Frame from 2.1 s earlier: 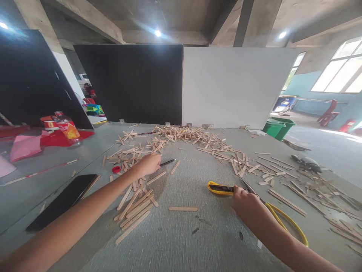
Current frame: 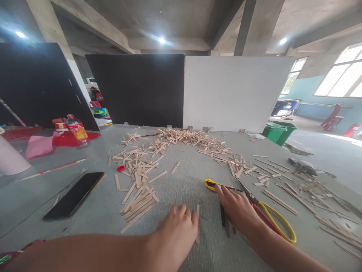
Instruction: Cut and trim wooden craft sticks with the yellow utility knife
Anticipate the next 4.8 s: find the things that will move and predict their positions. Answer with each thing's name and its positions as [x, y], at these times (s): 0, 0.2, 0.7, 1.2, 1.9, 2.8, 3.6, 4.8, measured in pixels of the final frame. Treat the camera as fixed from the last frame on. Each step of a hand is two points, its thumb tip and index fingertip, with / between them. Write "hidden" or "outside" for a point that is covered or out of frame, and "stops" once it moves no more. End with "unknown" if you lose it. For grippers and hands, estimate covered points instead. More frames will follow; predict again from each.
black pen: [223, 214] [222, 213] [220, 215] [232, 261] [236, 229] [243, 218] [236, 225] [238, 194]
wooden craft stick: [198, 222] [197, 222] [197, 222] [207, 228] hidden hidden hidden [235, 210]
wooden craft stick: [176, 167] [176, 167] [178, 165] [185, 176] [199, 206] [192, 186] [181, 163] [179, 205]
left hand: [186, 230]/[192, 218] [172, 233]/[187, 219] [180, 170]/[178, 164] [184, 181]/[181, 180] [187, 205]/[188, 214] [186, 196]/[186, 192] [180, 169]/[180, 163] [170, 206]/[169, 205]
right hand: [229, 200]/[214, 190] [229, 201]/[215, 190] [222, 200]/[213, 198] [229, 235]/[218, 241] [244, 209]/[232, 212] [247, 198]/[240, 206] [241, 207]/[238, 220] [243, 186]/[238, 188]

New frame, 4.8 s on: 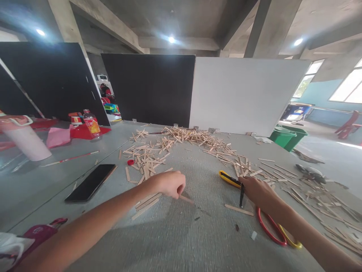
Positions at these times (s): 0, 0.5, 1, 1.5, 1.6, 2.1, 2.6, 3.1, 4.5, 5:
black pen: [242, 195] [241, 196] [241, 196] [254, 192] [251, 189] [253, 186] stops
wooden craft stick: [185, 199] [185, 186] [184, 175] [184, 165] [191, 170] [211, 199] [157, 252] [167, 202] [155, 174] [181, 161]
left hand: [176, 200]/[176, 198] [182, 184]/[182, 178] [184, 168]/[183, 162] [186, 168]/[183, 165] [189, 176]/[185, 173] [200, 191]/[194, 184] [169, 182]/[166, 181] [168, 173]/[167, 170] [159, 165]/[158, 161] [162, 162]/[161, 157]
right hand: [248, 187]/[242, 188] [249, 187]/[242, 188] [248, 187]/[242, 188] [269, 185]/[255, 176] [261, 183]/[245, 170] [225, 203]/[221, 210] [168, 262]/[175, 262] [180, 206]/[179, 212] [162, 183]/[161, 180] [184, 169]/[186, 165]

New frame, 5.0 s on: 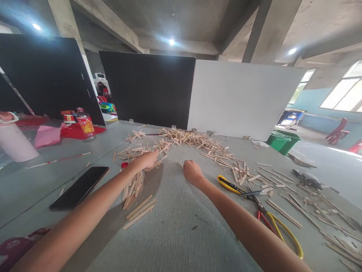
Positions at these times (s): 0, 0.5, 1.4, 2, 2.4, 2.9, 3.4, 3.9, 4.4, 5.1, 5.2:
wooden craft stick: [179, 165] [194, 167] [194, 171] [194, 174] [191, 164] [193, 168] [195, 172] [196, 167] [199, 171] stops
right hand: [182, 173]/[185, 169] [198, 172]/[199, 171] unknown

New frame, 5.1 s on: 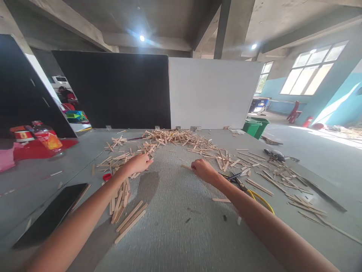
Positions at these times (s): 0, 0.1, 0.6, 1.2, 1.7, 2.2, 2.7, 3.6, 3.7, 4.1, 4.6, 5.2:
yellow utility knife: [216, 178] [216, 178] [216, 178] [216, 178] [215, 176] [215, 175] [212, 166] [209, 184] stops
wooden craft stick: [188, 168] [187, 168] [186, 168] [187, 168] [182, 175] [187, 156] [187, 157] [178, 158] [180, 183] [184, 200] [188, 203] [188, 203]
wooden craft stick: hidden hidden hidden hidden hidden hidden hidden [125, 222] [125, 222] [125, 222] [129, 215] [141, 192]
left hand: [153, 166]/[151, 163] [153, 167]/[152, 164] [153, 168]/[152, 164] [155, 169]/[154, 165] [180, 180]/[179, 182] [186, 164]/[184, 167] [188, 166]/[183, 166] [173, 160]/[170, 166] [177, 182]/[173, 185] [182, 195]/[181, 193] [146, 204]/[145, 201] [153, 189]/[153, 186]
right hand: [191, 173]/[192, 170] [191, 173]/[192, 170] [190, 172]/[191, 169] [189, 173]/[191, 171] [187, 174]/[183, 178] [222, 178]/[216, 175] [214, 170]/[208, 164] [216, 188]/[209, 186] stops

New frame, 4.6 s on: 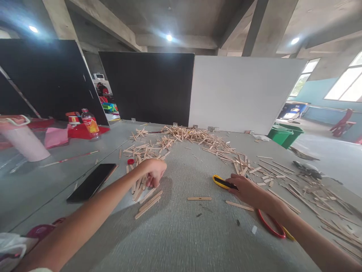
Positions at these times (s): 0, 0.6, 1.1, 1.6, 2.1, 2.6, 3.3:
black pen: [254, 180] [254, 180] [254, 180] [254, 180] [254, 185] [244, 173] [249, 182]
yellow utility knife: [226, 184] [223, 183] [224, 181] [237, 163] [226, 175] stops
wooden craft stick: [148, 195] [162, 175] [179, 152] [202, 190] [215, 221] [209, 219] [206, 219]
left hand: [161, 190]/[159, 188] [168, 178]/[168, 175] [179, 141]/[177, 142] [204, 172]/[203, 175] [204, 219]/[211, 221] [206, 236]/[212, 230] [204, 230]/[204, 213]
right hand: [229, 189]/[223, 185] [229, 188]/[223, 186] [229, 188]/[224, 186] [233, 171]/[229, 166] [249, 179]/[242, 178] [265, 172]/[253, 170] [246, 169]/[244, 170]

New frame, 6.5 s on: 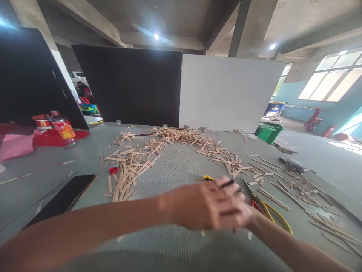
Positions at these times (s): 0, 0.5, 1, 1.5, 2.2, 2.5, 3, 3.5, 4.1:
black pen: [227, 184] [230, 195] [238, 205] [245, 214] stops
wooden craft stick: [194, 203] [194, 203] [184, 186] [169, 179] stops
wooden craft stick: hidden [201, 216] [201, 216] [197, 214] [170, 210] [140, 204] [133, 215] [137, 219] [141, 194]
wooden craft stick: [134, 224] [134, 224] [134, 224] [134, 224] [134, 230] [132, 230] outside stops
right hand: [200, 188]/[192, 198] [216, 186]/[221, 196] [240, 213]/[221, 202] [210, 221]/[208, 227] [181, 213]/[182, 219] [153, 208]/[152, 212] [145, 223]/[143, 228] [147, 234]/[148, 241] [152, 202]/[150, 206]

